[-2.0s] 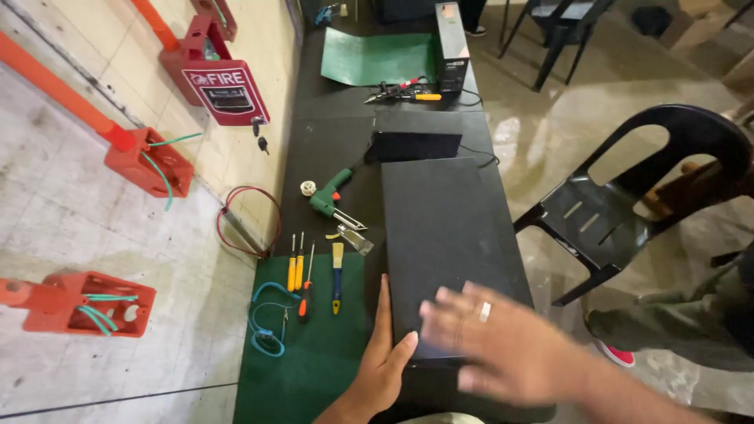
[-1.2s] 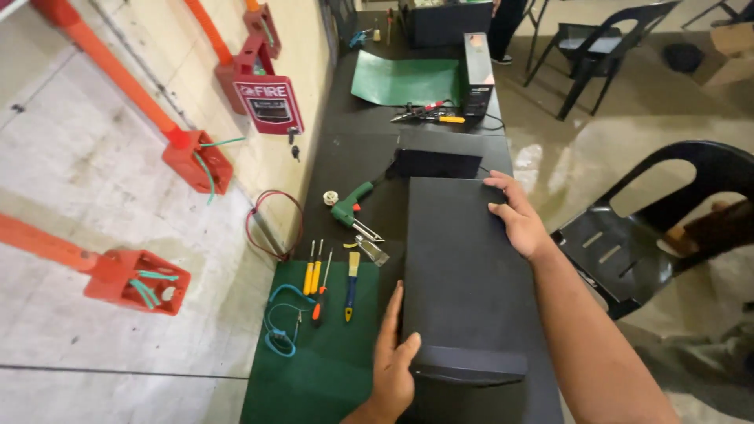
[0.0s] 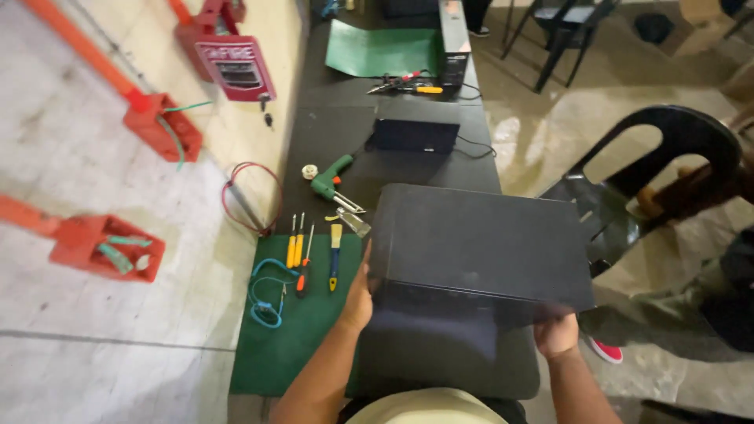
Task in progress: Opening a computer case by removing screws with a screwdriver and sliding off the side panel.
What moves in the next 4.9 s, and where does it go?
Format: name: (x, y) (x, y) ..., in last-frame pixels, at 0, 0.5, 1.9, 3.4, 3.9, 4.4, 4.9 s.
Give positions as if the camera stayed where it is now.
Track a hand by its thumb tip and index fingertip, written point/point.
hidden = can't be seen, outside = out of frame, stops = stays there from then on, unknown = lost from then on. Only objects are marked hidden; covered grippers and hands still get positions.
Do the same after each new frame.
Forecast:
black computer case: (477, 257) (469, 273) (451, 268) (449, 275) (452, 261) (450, 260) (446, 254)
left hand: (374, 264)/(378, 242) (350, 269)/(370, 256) (382, 250)/(375, 238) (377, 282)/(351, 276) (388, 231)/(367, 227) (406, 296)/(371, 278) (387, 294)/(375, 277)
right hand: (576, 274)/(563, 267) (561, 292)/(548, 284) (525, 255)/(498, 267) (525, 317)/(510, 309) (486, 342)/(472, 343) (554, 260)/(561, 255) (548, 284)/(552, 290)

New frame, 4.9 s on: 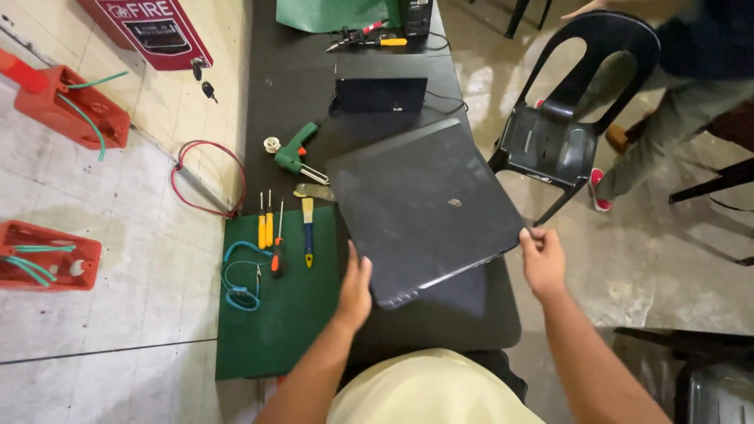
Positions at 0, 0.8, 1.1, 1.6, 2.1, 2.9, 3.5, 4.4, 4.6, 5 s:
orange and black screwdriver: (277, 250) (277, 250) (277, 250) (277, 250) (277, 250) (277, 250) (277, 250) (293, 274) (312, 282) (403, 311)
left hand: (366, 259)/(354, 243) (340, 242)/(340, 228) (341, 255)/(342, 237) (342, 257)/(343, 239) (346, 259)/(345, 239) (409, 268)/(411, 257) (285, 268)/(274, 260) (290, 277)/(305, 278) (313, 290)/(322, 306) (385, 322)/(388, 312)
right hand: (527, 232)/(531, 237) (519, 259)/(518, 264) (524, 282)/(522, 293) (493, 272)/(498, 258) (457, 259)/(471, 214) (463, 250)/(474, 216) (467, 247)/(470, 217) (479, 245)/(481, 229) (491, 242)/(486, 239) (399, 321)/(383, 301)

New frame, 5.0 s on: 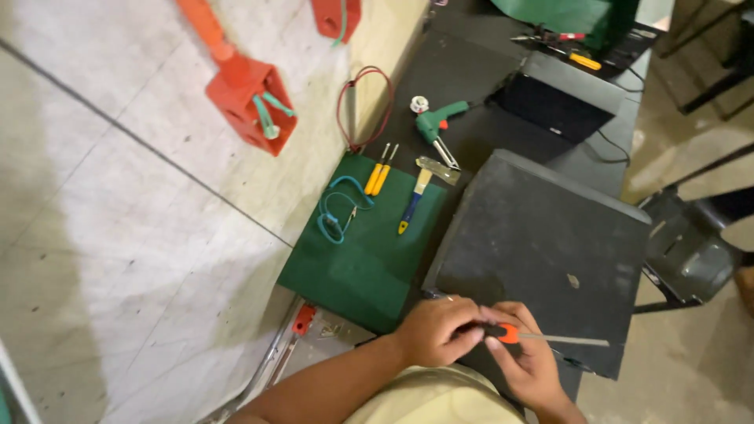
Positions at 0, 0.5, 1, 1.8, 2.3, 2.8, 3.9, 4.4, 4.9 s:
orange and black screwdriver: (507, 333) (544, 334) (462, 334) (378, 270) (392, 283) stops
blue anti-static wrist strap with cord: (338, 212) (338, 212) (347, 210) (341, 233) (381, 263) (613, 121) (428, 192) (407, 248) (559, 313)
left hand: (479, 332)/(484, 324) (350, 265)/(342, 241) (348, 237)/(358, 227) (318, 261)/(336, 241) (368, 253)/(389, 236) (595, 206)/(619, 135) (608, 237)/(583, 204) (421, 234)/(412, 184) (566, 306)/(590, 293)
right hand: (491, 338)/(482, 310) (540, 336)/(521, 333) (460, 344)/(465, 362) (375, 289)/(379, 284) (379, 288)/(391, 250) (499, 286)/(463, 304) outside unknown

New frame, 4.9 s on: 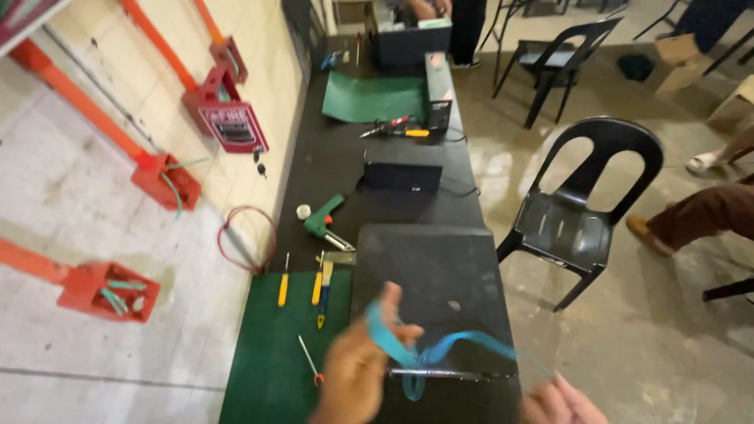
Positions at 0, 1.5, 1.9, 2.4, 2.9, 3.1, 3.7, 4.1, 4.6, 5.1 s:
blue anti-static wrist strap with cord: (398, 342) (391, 359) (382, 386) (381, 389) (386, 399) (427, 392) (380, 393) (330, 380) outside outside
left hand: (388, 336)/(403, 318) (427, 324)/(400, 272) (302, 334)/(388, 345) (432, 307)/(424, 337) (401, 328)/(407, 350) (451, 396)/(447, 396) (337, 331)/(349, 339) (326, 362)/(353, 368) outside outside
right hand: (545, 364)/(549, 401) (435, 377)/(409, 380) (434, 372)/(417, 379) (436, 420)/(416, 419) (425, 400)/(416, 412) (430, 412)/(429, 422) (491, 419)/(481, 412) outside (457, 354)/(450, 354) (513, 363)/(491, 354)

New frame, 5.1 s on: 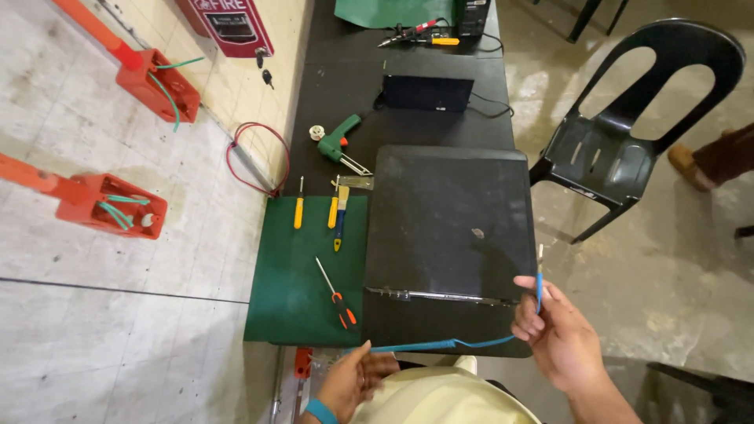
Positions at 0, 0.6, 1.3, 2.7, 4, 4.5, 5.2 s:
orange and black screwdriver: (338, 300) (338, 300) (338, 300) (338, 300) (339, 306) (445, 314) (542, 294)
blue anti-static wrist strap with cord: (406, 347) (296, 346) (339, 308) (340, 306) (323, 382) (368, 363) (345, 351)
left hand: (366, 340)/(390, 356) (336, 262)/(360, 292) (382, 251)/(365, 232) (386, 250)/(370, 232) (334, 309)/(348, 332) (450, 327)/(439, 318) (371, 281)/(361, 270)
right hand: (540, 293)/(517, 283) (531, 345)/(509, 352) (477, 335)/(465, 334) (451, 314)/(456, 311) (498, 341)/(498, 355) (473, 299)/(443, 307) (560, 283)/(536, 296)

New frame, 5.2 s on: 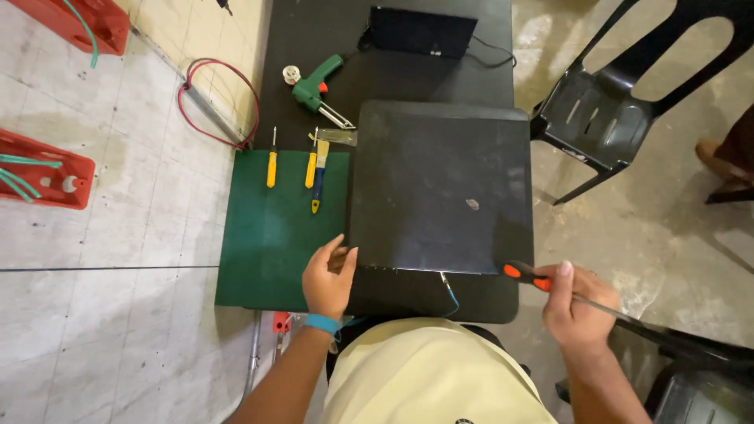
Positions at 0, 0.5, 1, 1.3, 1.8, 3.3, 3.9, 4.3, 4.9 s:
orange and black screwdriver: (544, 284) (536, 278) (561, 298) (561, 307) (558, 214) (550, 228) (550, 230) (539, 228) (529, 218)
blue anti-static wrist strap with cord: (323, 323) (328, 321) (329, 317) (335, 315) (336, 313) (331, 307) (334, 307) (332, 307) (324, 288)
left hand: (352, 250)/(342, 238) (365, 260)/(350, 230) (363, 259)/(352, 228) (361, 252)/(351, 227) (363, 250)/(353, 223) (363, 252)/(352, 222) (365, 251)/(354, 220) (364, 251)/(354, 221) (363, 236)/(353, 209)
right hand: (556, 263)/(528, 274) (538, 255)/(522, 271) (533, 274)/(529, 265) (537, 276)/(539, 267) (536, 209)/(547, 208) (541, 198)/(530, 198) (538, 198)/(526, 191) (530, 201)/(522, 192) (522, 193)/(514, 187)

